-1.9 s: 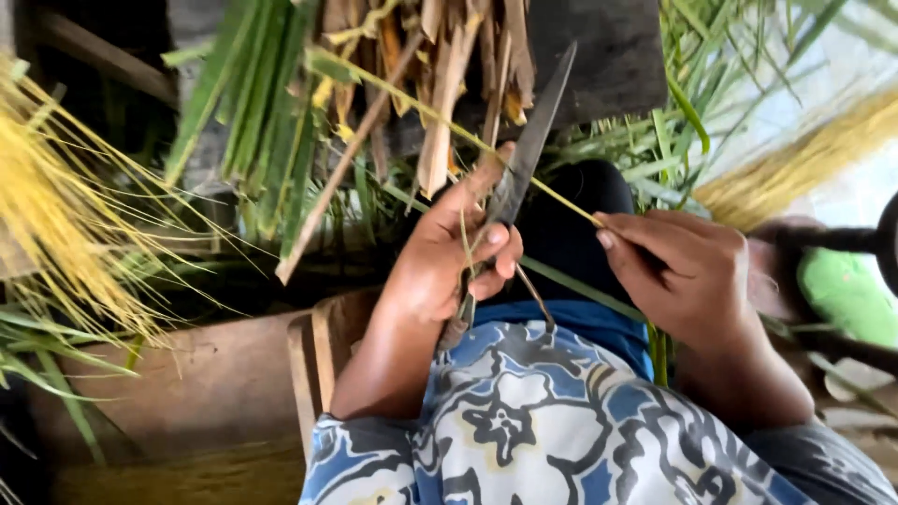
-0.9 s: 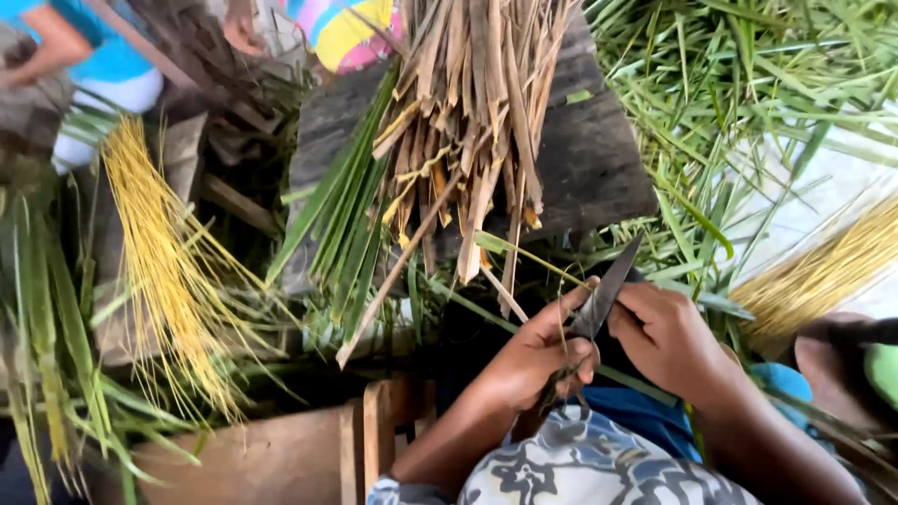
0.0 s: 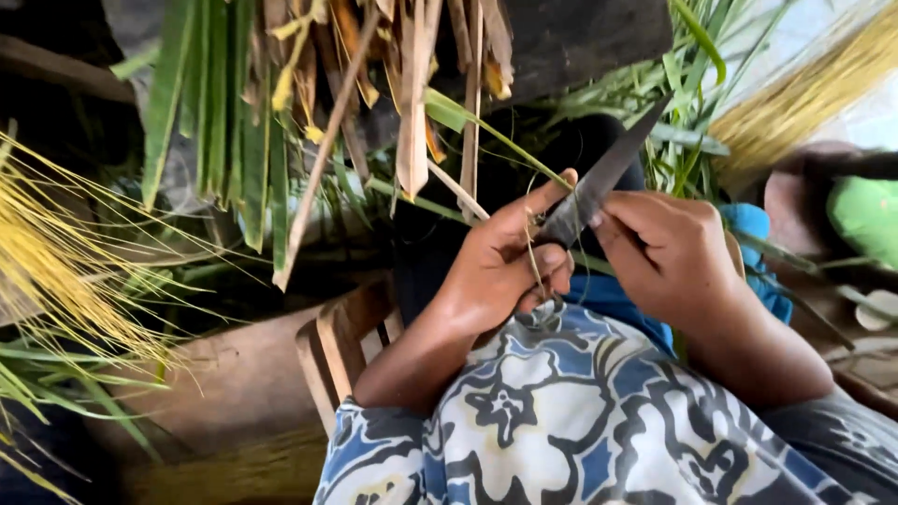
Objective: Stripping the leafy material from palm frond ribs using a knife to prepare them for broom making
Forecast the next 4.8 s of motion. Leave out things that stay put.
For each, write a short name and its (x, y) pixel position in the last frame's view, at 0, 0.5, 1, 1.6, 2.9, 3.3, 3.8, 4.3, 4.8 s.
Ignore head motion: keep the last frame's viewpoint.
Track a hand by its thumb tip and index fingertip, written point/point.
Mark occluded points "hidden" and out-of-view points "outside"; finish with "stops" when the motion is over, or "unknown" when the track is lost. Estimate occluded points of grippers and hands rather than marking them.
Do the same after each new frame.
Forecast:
knife with pointed steel blade: (567, 220) (545, 218) (456, 191) (494, 187) (461, 177) (403, 182) (521, 215) (475, 193) (526, 218)
thin yellow-green palm rib: (540, 167) (527, 161) (516, 200) (531, 193) (514, 186) (545, 168) (514, 178) (517, 196) (525, 177)
left hand: (566, 256)/(568, 180) (541, 242)/(548, 172) (458, 222)/(466, 170) (495, 215)/(492, 166) (460, 203)/(463, 157) (412, 192)/(385, 143) (512, 248)/(511, 173) (471, 216)/(461, 155) (520, 248)/(521, 176)
right hand: (601, 219)/(597, 224) (578, 209)/(572, 206) (566, 237)/(554, 233) (545, 218)/(539, 183) (539, 211)/(523, 190) (561, 191)/(548, 183) (543, 199)/(526, 194) (535, 212)/(525, 196) (548, 195)/(538, 183)

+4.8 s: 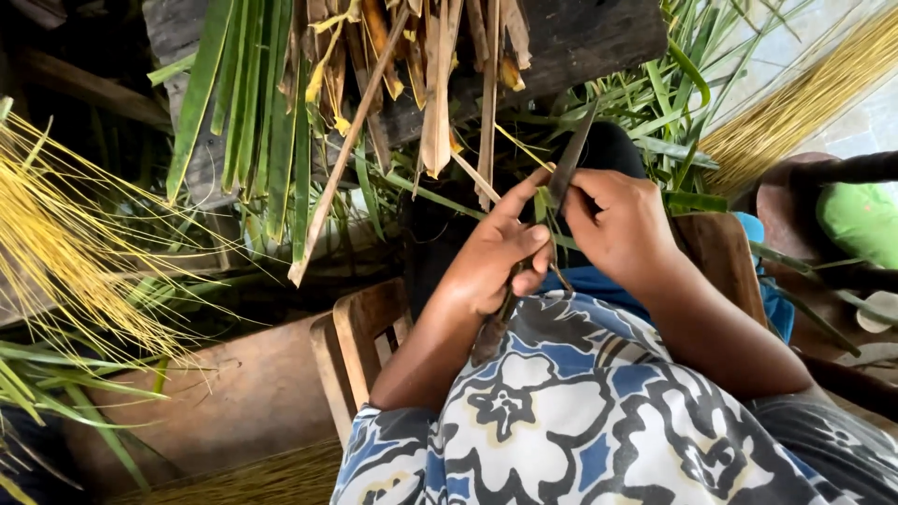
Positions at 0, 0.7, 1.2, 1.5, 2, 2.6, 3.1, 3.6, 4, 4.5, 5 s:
knife with pointed steel blade: (549, 208) (458, 175) (535, 194) (545, 196) (552, 199) (458, 173) (562, 215) (563, 215) (518, 202) (471, 182) (456, 181)
thin yellow-green palm rib: (547, 168) (568, 176) (565, 173) (563, 171) (539, 154) (558, 181) (542, 161) (540, 169) (549, 184) (554, 190) (562, 172)
left hand: (544, 235)/(543, 169) (473, 195)/(454, 133) (533, 218)/(531, 154) (540, 222)/(542, 157) (544, 226)/(545, 159) (461, 189)/(445, 133) (555, 244)/(564, 175) (551, 246)/(557, 177) (508, 228)/(509, 161) (467, 200)/(460, 145) (462, 188)/(438, 132)
right hand: (570, 185)/(559, 175) (590, 195)/(579, 185) (590, 196)/(578, 188) (595, 192)/(584, 187) (589, 197)/(582, 186) (604, 206)/(600, 201) (590, 189)/(582, 182) (584, 197)/(579, 186) (590, 207)/(584, 197) (601, 214)/(593, 204) (605, 204)/(598, 197)

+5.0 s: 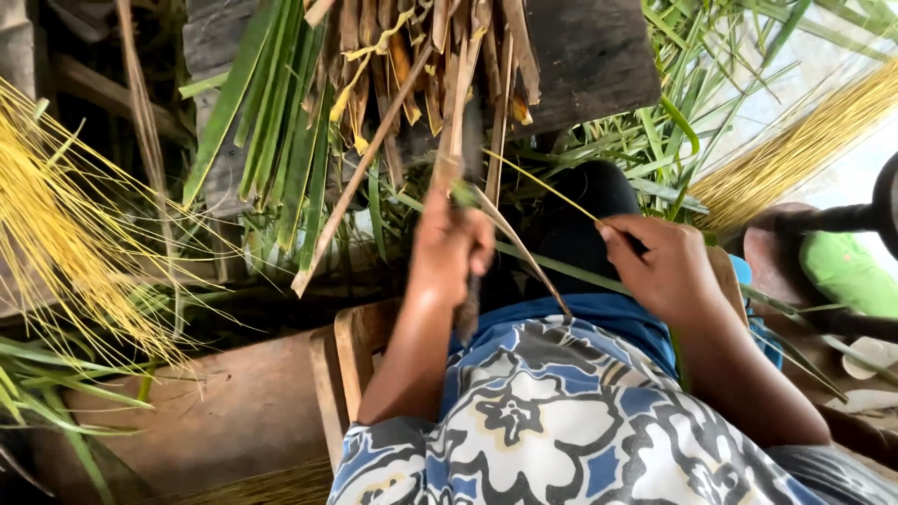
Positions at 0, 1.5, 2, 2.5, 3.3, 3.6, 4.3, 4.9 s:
knife with pointed steel blade: (470, 203) (441, 192) (518, 224) (487, 218) (533, 230) (512, 232) (525, 232) (491, 210)
thin yellow-green palm rib: (568, 201) (570, 224) (548, 225) (477, 146) (461, 143) (456, 151) (432, 122) (470, 172)
left hand: (475, 210)/(456, 157) (454, 211)/(439, 169) (539, 247)/(528, 200) (519, 214)/(503, 194) (523, 238)/(536, 194) (506, 235)/(518, 188) (516, 245)/(525, 202) (484, 221)/(489, 181)
right hand: (608, 232)/(602, 226) (615, 247)/(605, 240) (560, 231)/(556, 237) (533, 255)/(527, 252) (560, 240)/(551, 232) (570, 251)/(560, 245) (567, 255)/(559, 252) (667, 304)/(659, 298)

